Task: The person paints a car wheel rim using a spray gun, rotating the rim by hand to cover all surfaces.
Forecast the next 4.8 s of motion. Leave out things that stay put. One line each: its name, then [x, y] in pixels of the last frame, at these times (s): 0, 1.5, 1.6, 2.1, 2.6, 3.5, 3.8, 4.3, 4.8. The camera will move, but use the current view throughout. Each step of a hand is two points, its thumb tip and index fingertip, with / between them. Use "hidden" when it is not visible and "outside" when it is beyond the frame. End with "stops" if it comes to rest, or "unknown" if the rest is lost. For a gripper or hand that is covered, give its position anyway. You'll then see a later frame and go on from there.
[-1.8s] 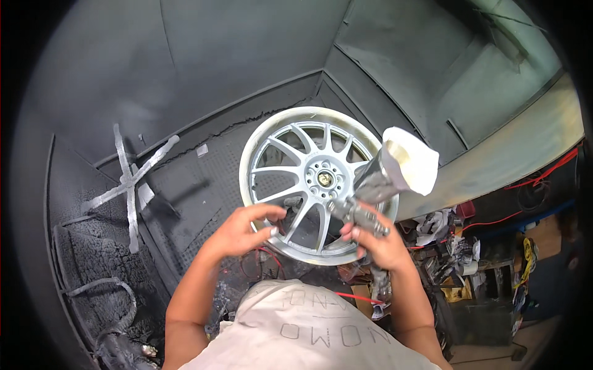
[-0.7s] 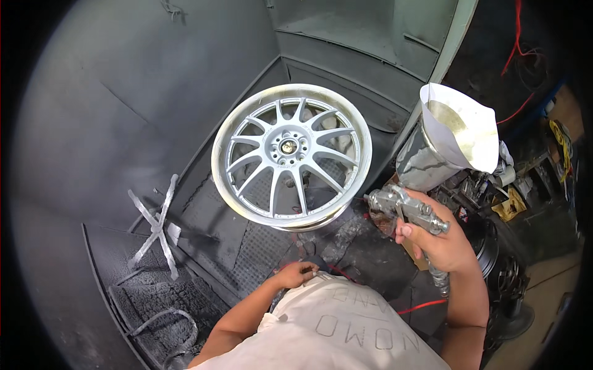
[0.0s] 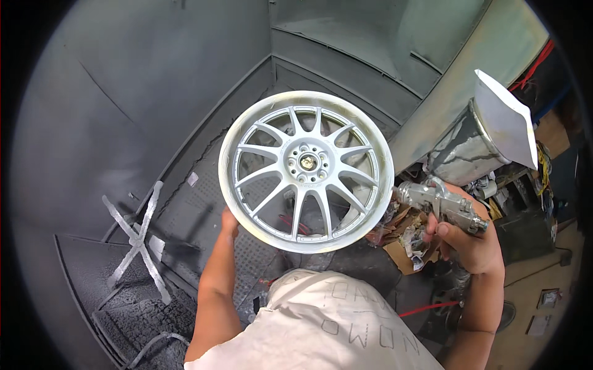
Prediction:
multi-spoke car wheel rim: [307, 169] [301, 170] [302, 170] [305, 170] [305, 169] [308, 170] [305, 171] [301, 179] [294, 182]
spray gun with paint cup and paper filter: [456, 180] [465, 192] [470, 186] [469, 198] [474, 208] [477, 202] [483, 203] [473, 242] [476, 256]
left hand: [237, 203]/[239, 201] [296, 251]/[298, 251] [298, 251]/[299, 250] [293, 249]/[295, 248] [309, 247]/[309, 249] [294, 250]/[294, 249] [266, 239]/[268, 238] [253, 235]/[259, 232] [257, 238]/[263, 237]
right hand: [437, 226]/[430, 189] [446, 244]/[439, 203] [449, 235]/[444, 194] [449, 247]/[445, 208] [452, 245]/[448, 214] [452, 233]/[449, 203] [460, 228]/[459, 202] [443, 277]/[443, 243] [441, 286]/[446, 252]

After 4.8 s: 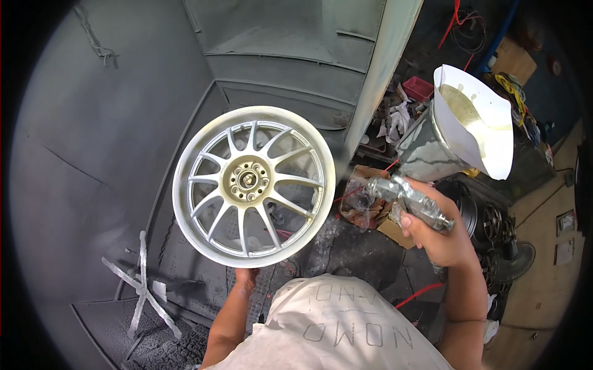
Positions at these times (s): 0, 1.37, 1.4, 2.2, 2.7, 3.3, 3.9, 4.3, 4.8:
multi-spoke car wheel rim: [253, 185] [233, 200] [235, 200] [233, 201] [229, 213] [230, 213] [225, 210] [229, 198] [220, 192]
spray gun with paint cup and paper filter: [432, 176] [418, 236] [418, 237] [400, 252] [406, 255] [344, 295] [362, 268] [355, 260] [345, 248]
left hand: [246, 253]/[252, 251] [206, 252]/[211, 245] [204, 252]/[210, 245] [219, 257]/[225, 254] [236, 266]/[240, 262] [228, 261]/[230, 258] [274, 270]/[278, 267] [222, 257]/[226, 253] [258, 260]/[261, 258]
right hand: [405, 220]/[398, 185] [380, 276]/[383, 237] [381, 278]/[382, 240] [366, 303]/[363, 263] [375, 295]/[377, 256] [334, 341]/[319, 313] [348, 314]/[336, 281] [341, 307]/[329, 270] [341, 303]/[321, 271]

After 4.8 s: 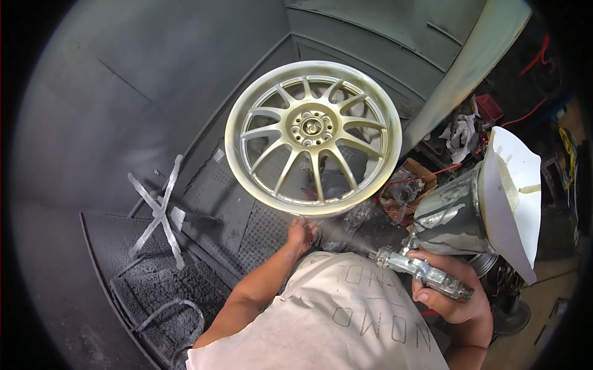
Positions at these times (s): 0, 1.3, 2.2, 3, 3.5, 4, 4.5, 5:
multi-spoke car wheel rim: [313, 137] [317, 140] [347, 163] [346, 143] [338, 130] [347, 122] [336, 136] [336, 135]
spray gun with paint cup and paper filter: [445, 245] [452, 254] [477, 258] [450, 214] [484, 121] [505, 178] [519, 147] [523, 202]
left hand: [303, 216]/[306, 215] [324, 222]/[326, 222] [326, 223]/[333, 223] [302, 265]/[303, 269] [259, 159]/[267, 157] [273, 170]/[281, 165] [365, 232]/[366, 234] [331, 220]/[333, 219]
right hand: [421, 298]/[412, 260] [427, 304]/[420, 268] [447, 277]/[457, 246] [426, 250]/[423, 215] [463, 158]/[460, 128] [494, 225]/[486, 197] [512, 183]/[504, 149] [511, 242]/[503, 207]

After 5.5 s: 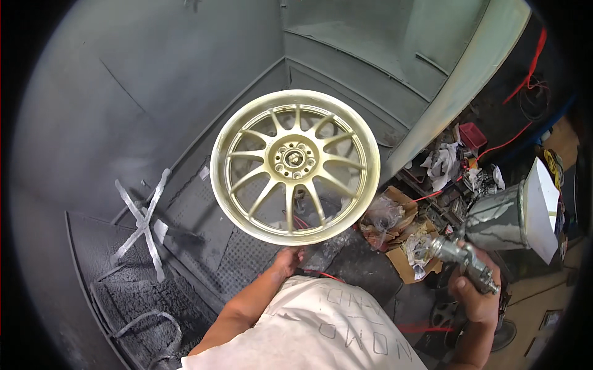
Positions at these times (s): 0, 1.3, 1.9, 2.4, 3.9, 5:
spray gun with paint cup and paper filter: [482, 242] [457, 269] [453, 270] [436, 276] [366, 146] [379, 215]
left hand: [301, 245]/[302, 244] [294, 242]/[296, 243] [296, 242]/[301, 242] [302, 247]/[302, 246] [242, 202]/[251, 200] [296, 242]/[300, 243]
right hand: [458, 281]/[459, 246] [427, 300]/[433, 271] [422, 299]/[429, 269] [407, 312]/[408, 283] [341, 196]/[340, 163] [357, 268]/[351, 232]

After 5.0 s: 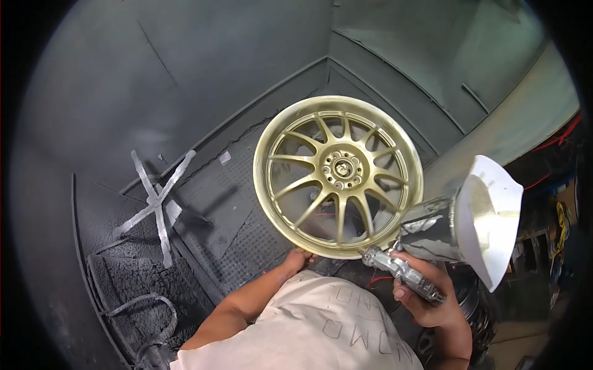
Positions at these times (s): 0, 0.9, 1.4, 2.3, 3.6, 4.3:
spray gun with paint cup and paper filter: [426, 250] [454, 292] [480, 263] [432, 303] [447, 305] [454, 279]
left hand: [312, 250]/[316, 251] [274, 219]/[281, 219] [282, 227]/[286, 225] [260, 213]/[270, 213] [304, 258]/[306, 258] [303, 247]/[304, 244]
right hand: [397, 297]/[397, 262] [426, 333]/[430, 302] [455, 301]/[457, 277] [399, 334]/[404, 306] [416, 334]/[422, 306] [429, 315]/[430, 290]

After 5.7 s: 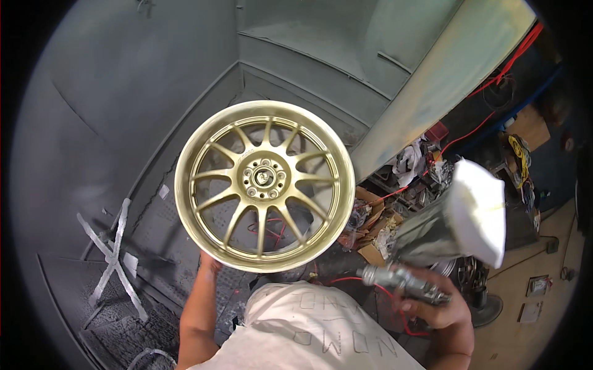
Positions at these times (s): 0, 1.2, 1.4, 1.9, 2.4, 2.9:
spray gun with paint cup and paper filter: [428, 254] [422, 177] [409, 132] [379, 214] [437, 172] [387, 229]
left hand: [209, 235]/[216, 231] [246, 258]/[252, 257] [238, 257]/[240, 254] [236, 285]/[235, 286] [316, 321]/[317, 324] [356, 340]/[351, 337]
right hand: [403, 311]/[395, 274] [407, 224]/[401, 193] [390, 176]/[381, 146] [388, 255]/[363, 238] [421, 199]/[415, 176] [379, 266]/[367, 246]

